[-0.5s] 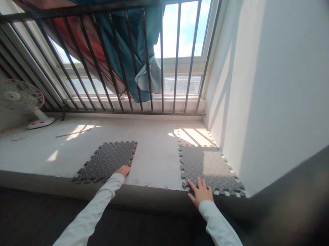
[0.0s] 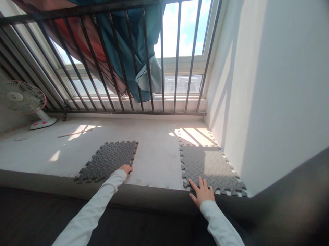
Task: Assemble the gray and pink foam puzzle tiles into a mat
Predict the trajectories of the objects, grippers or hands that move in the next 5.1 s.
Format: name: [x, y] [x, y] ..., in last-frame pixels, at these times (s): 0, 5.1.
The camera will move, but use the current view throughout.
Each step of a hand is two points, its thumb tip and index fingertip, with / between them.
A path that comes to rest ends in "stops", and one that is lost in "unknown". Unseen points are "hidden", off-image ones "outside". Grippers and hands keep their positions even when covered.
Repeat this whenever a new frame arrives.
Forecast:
gray foam puzzle tile: [111, 161] [129, 159]
right hand: [192, 194]/[190, 180] [209, 178]/[211, 170]

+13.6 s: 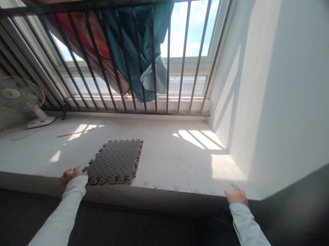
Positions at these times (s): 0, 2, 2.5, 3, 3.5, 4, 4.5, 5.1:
gray foam puzzle tile: [115, 161] [114, 160] [114, 160] [114, 160] [115, 160] [114, 161] [112, 162] [173, 175]
right hand: [226, 188]/[230, 183] [231, 191]/[234, 186] [232, 192]/[234, 187] [231, 192]/[234, 186] [230, 190]/[233, 185] [228, 191]/[230, 185] [229, 193]/[231, 185] [223, 186]/[222, 184]

